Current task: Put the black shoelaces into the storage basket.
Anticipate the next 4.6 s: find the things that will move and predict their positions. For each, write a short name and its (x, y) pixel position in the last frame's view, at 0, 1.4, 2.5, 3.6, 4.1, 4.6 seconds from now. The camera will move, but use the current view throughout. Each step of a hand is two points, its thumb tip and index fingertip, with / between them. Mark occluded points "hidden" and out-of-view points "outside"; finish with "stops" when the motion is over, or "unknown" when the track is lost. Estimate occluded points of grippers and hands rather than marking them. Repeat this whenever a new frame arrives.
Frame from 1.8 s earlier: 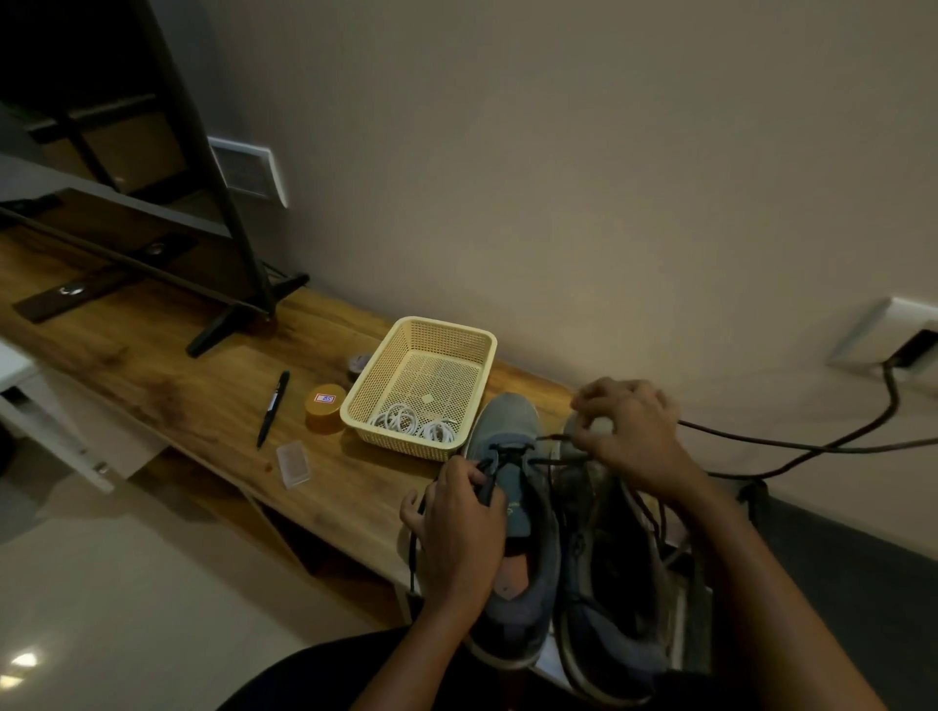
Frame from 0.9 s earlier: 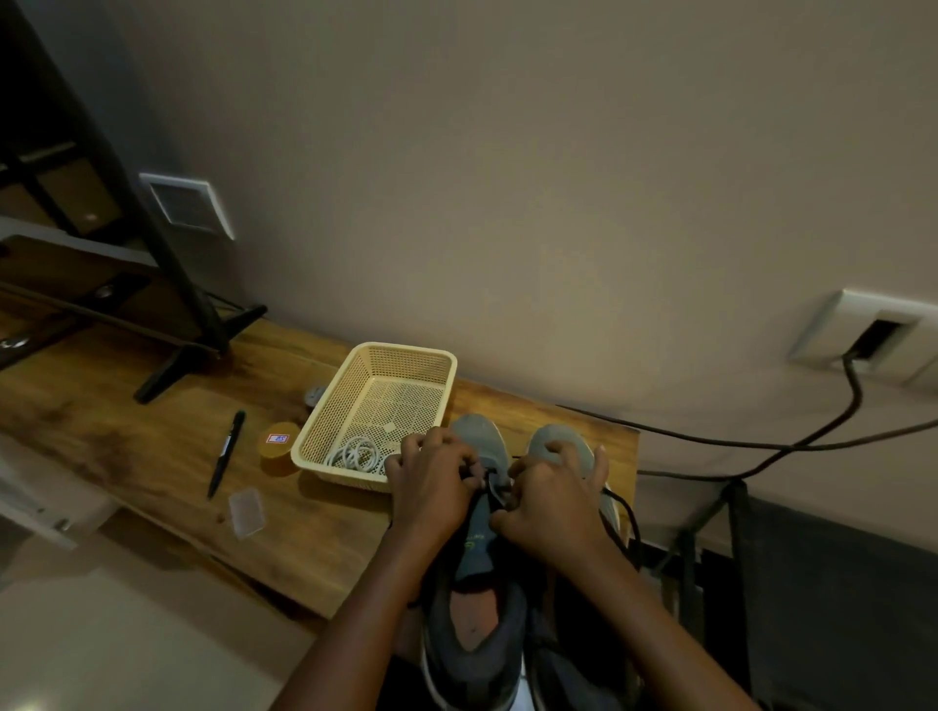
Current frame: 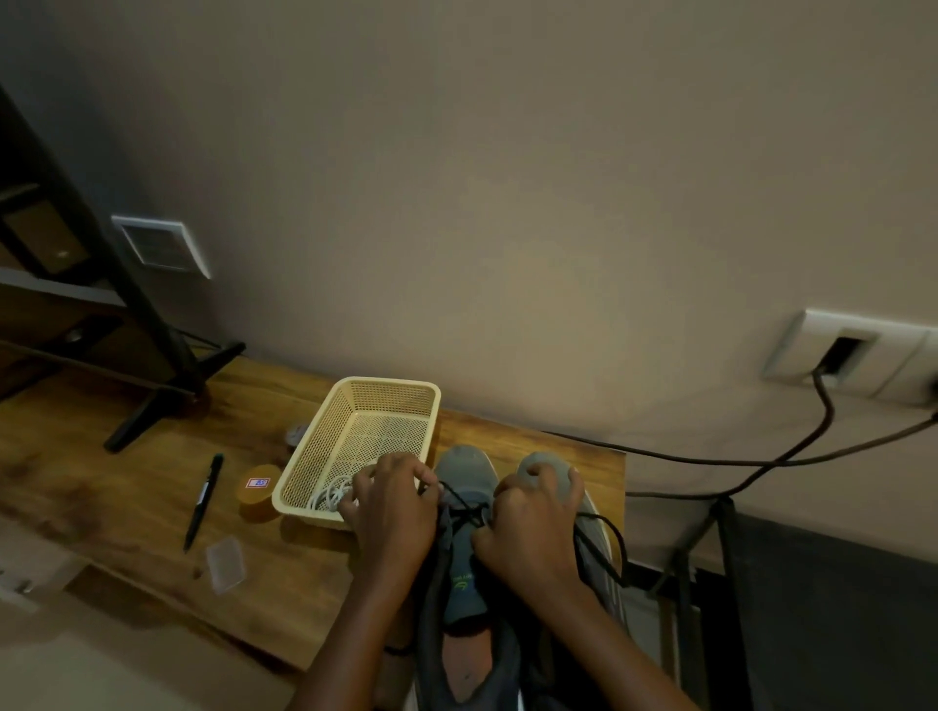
black shoelace: (466, 510) (468, 507) (464, 508) (466, 518) (447, 508) (455, 512)
left hand: (436, 475)/(434, 471) (466, 506)/(459, 479) (443, 481)/(441, 485) (480, 521)/(477, 505) (419, 485)/(417, 472) (441, 493)/(434, 496)

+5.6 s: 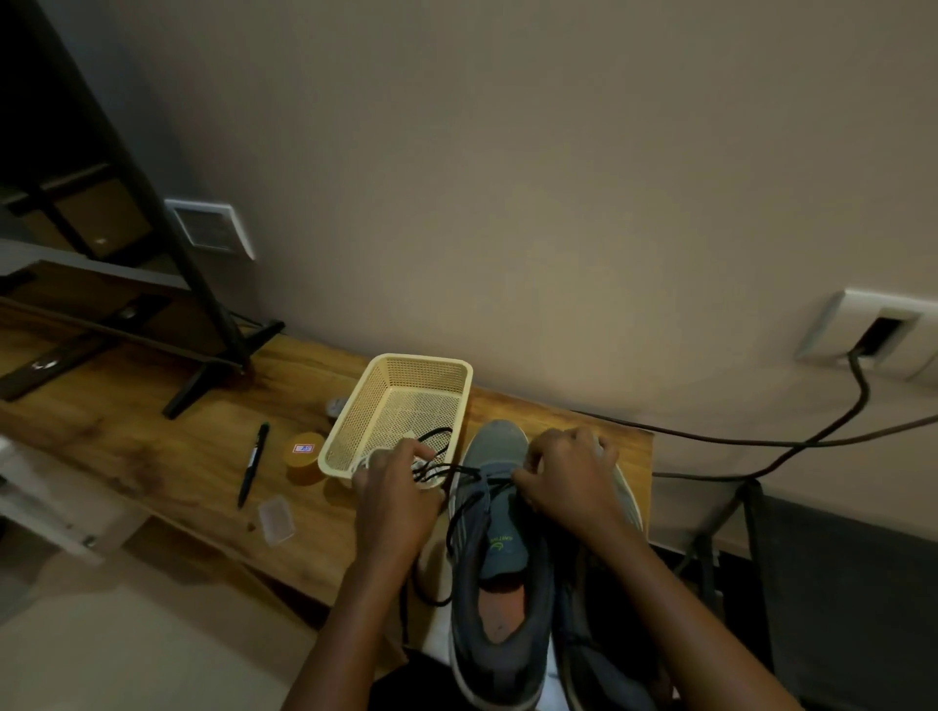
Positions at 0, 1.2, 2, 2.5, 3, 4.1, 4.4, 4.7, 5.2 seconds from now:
black shoelace: (448, 472) (461, 469) (463, 471) (471, 476) (462, 470) (469, 473) (466, 475) (479, 479) (480, 482)
left hand: (435, 482)/(431, 451) (493, 541)/(480, 512) (490, 537)/(480, 510) (482, 532)/(481, 509) stops
right hand: (515, 459)/(527, 469) (505, 466)/(498, 449) (499, 480)/(491, 464) (527, 455)/(524, 451) (491, 481)/(491, 471) (500, 476)/(499, 470) (502, 479)/(497, 478) (524, 466)/(520, 453) (532, 471)/(525, 471)

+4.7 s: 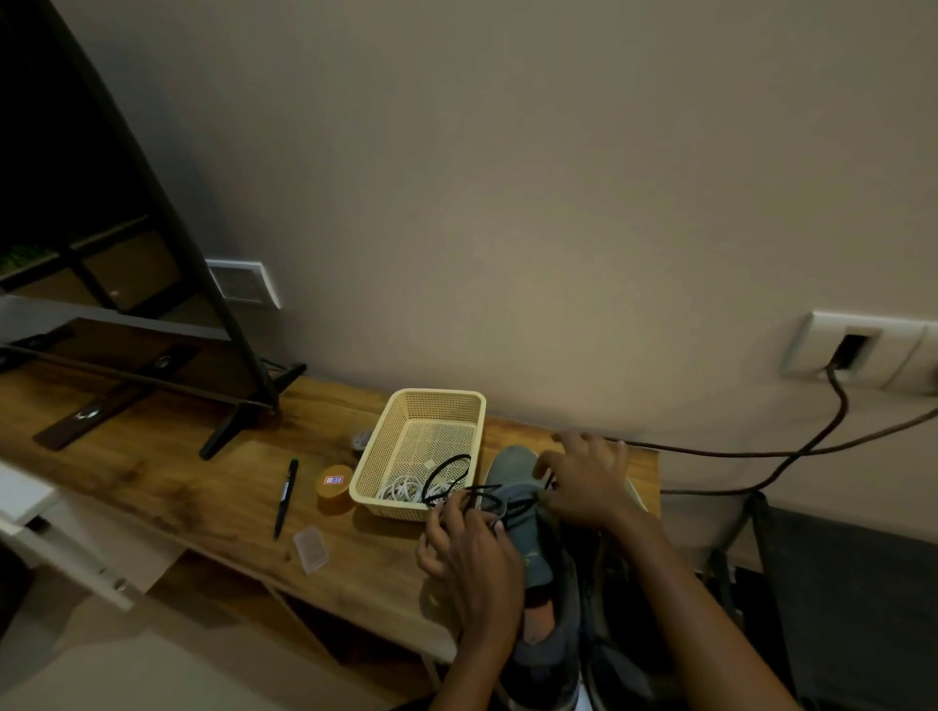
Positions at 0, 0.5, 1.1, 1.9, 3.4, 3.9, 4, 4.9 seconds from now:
black shoelace: (498, 498) (499, 501) (494, 498) (498, 497) (444, 481) stops
left hand: (509, 546)/(503, 531) (506, 544)/(503, 529) (505, 547)/(501, 528) (506, 545)/(503, 526) (525, 471)/(519, 459) (532, 485)/(538, 463) (538, 487)/(545, 463) (536, 491)/(532, 471)
right hand: (539, 484)/(534, 473) (546, 487)/(540, 488) (534, 494)/(531, 501) (546, 495)/(548, 498) (532, 484)/(553, 488) (537, 487)/(554, 493) (539, 489)/(551, 486) (531, 490)/(551, 486)

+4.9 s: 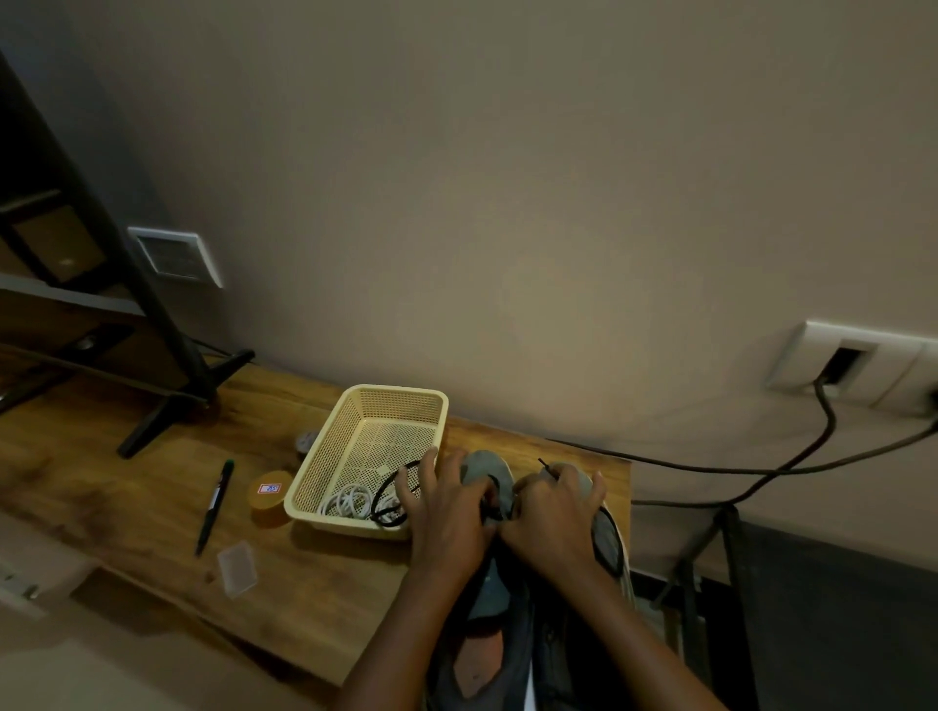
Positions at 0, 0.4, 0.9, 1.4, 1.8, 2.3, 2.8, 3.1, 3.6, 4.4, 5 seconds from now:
black shoelace: (390, 495) (479, 495) (477, 474) (481, 506) (485, 507) (486, 511) (467, 498) (480, 510) (482, 511) (473, 506) (414, 475)
left hand: (497, 509)/(493, 485) (451, 467)/(447, 455) (492, 506)/(490, 491) (469, 487)/(470, 461) (480, 487)/(477, 484) (495, 511)/(494, 494) (445, 481)/(443, 465) (492, 509)/(486, 499) (464, 494)/(472, 466) (448, 482)/(454, 460) (458, 486)/(467, 487)
right hand: (491, 508)/(514, 503) (516, 510)/(522, 503) (495, 508)/(511, 503) (508, 514)/(516, 509) (510, 514)/(516, 503) (498, 507)/(511, 501) (510, 512)/(517, 503) (501, 507)/(514, 497) (509, 509)/(517, 509) (512, 515)/(518, 511) (518, 512)/(532, 525)

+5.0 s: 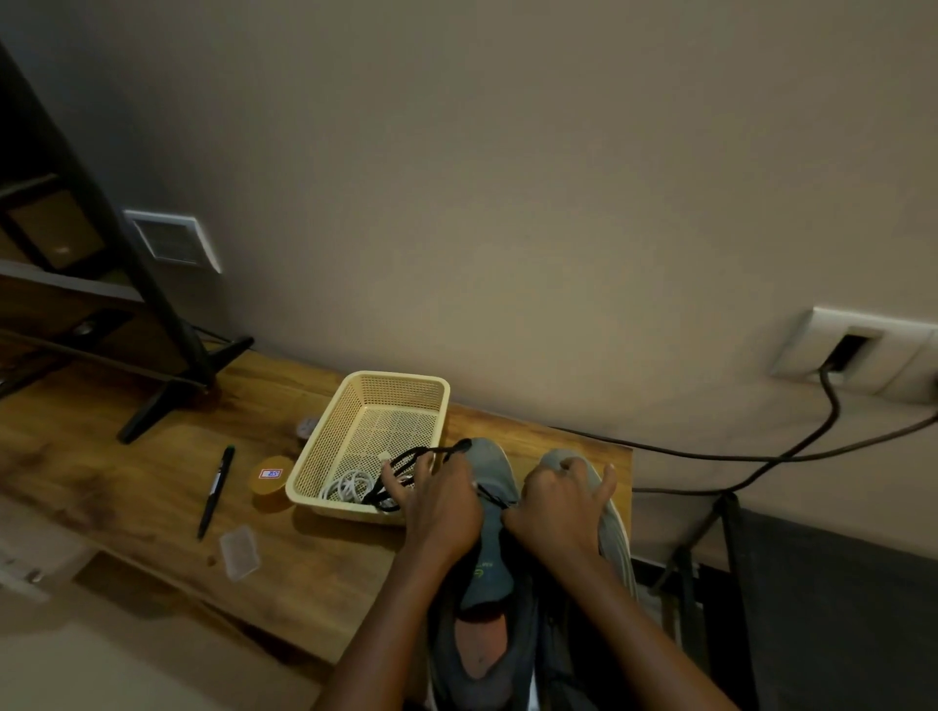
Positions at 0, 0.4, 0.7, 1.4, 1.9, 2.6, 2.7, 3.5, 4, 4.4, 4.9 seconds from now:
black shoelace: (416, 460) (413, 461) (409, 463) (417, 449) (499, 402) (465, 497) (464, 499) (467, 496) (489, 500) (589, 494) (594, 495)
left hand: (460, 472)/(468, 472) (452, 473)/(463, 476) (444, 472)/(458, 473) (394, 388)/(396, 390) (475, 338)/(469, 336) (474, 512)/(450, 487) (476, 509)/(450, 491) (464, 502)/(457, 502) stops
right hand: (520, 497)/(534, 510) (518, 496)/(532, 508) (509, 492)/(519, 499) (471, 475)/(467, 469) (491, 497)/(489, 476) (473, 487)/(469, 481) (478, 486)/(474, 480) (479, 489)/(478, 482) (511, 468)/(513, 468) (487, 477)/(493, 473) (484, 491)/(486, 484)

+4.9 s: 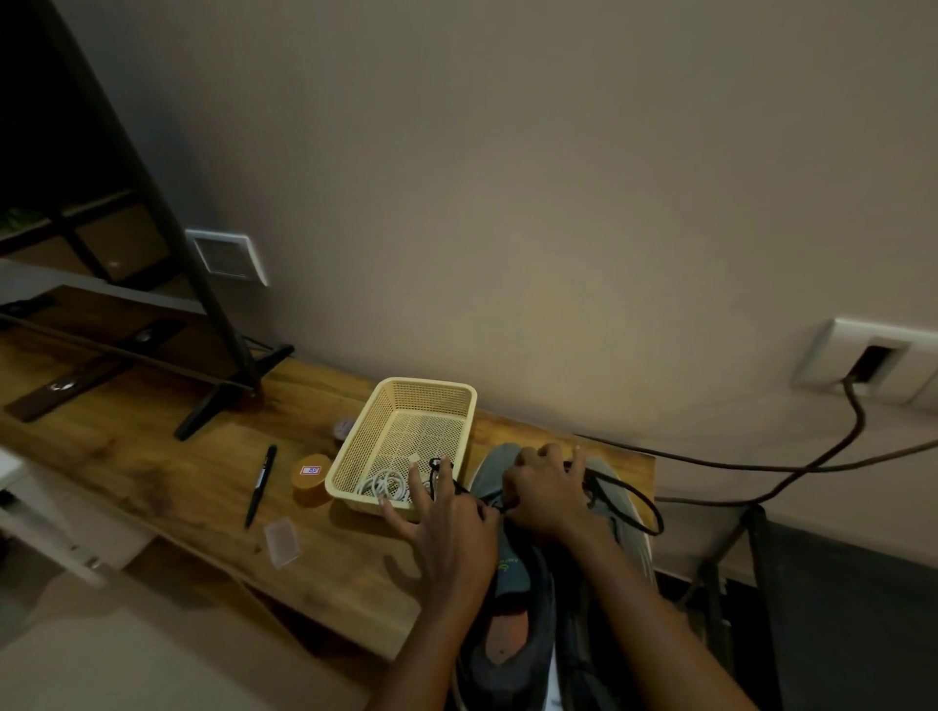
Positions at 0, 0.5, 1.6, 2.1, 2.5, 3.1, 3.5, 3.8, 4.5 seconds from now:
black shoelace: (616, 498) (510, 496) (525, 493) (618, 499) (525, 485) (522, 465) (524, 461) (618, 497) (539, 497)
right hand: (509, 492)/(511, 486) (536, 471)/(536, 473) (546, 473)/(548, 479) (513, 480)/(521, 485) (528, 475)/(529, 468) (537, 480)/(543, 481) (542, 480)/(549, 482) (512, 485)/(521, 485) (552, 492)/(553, 503)

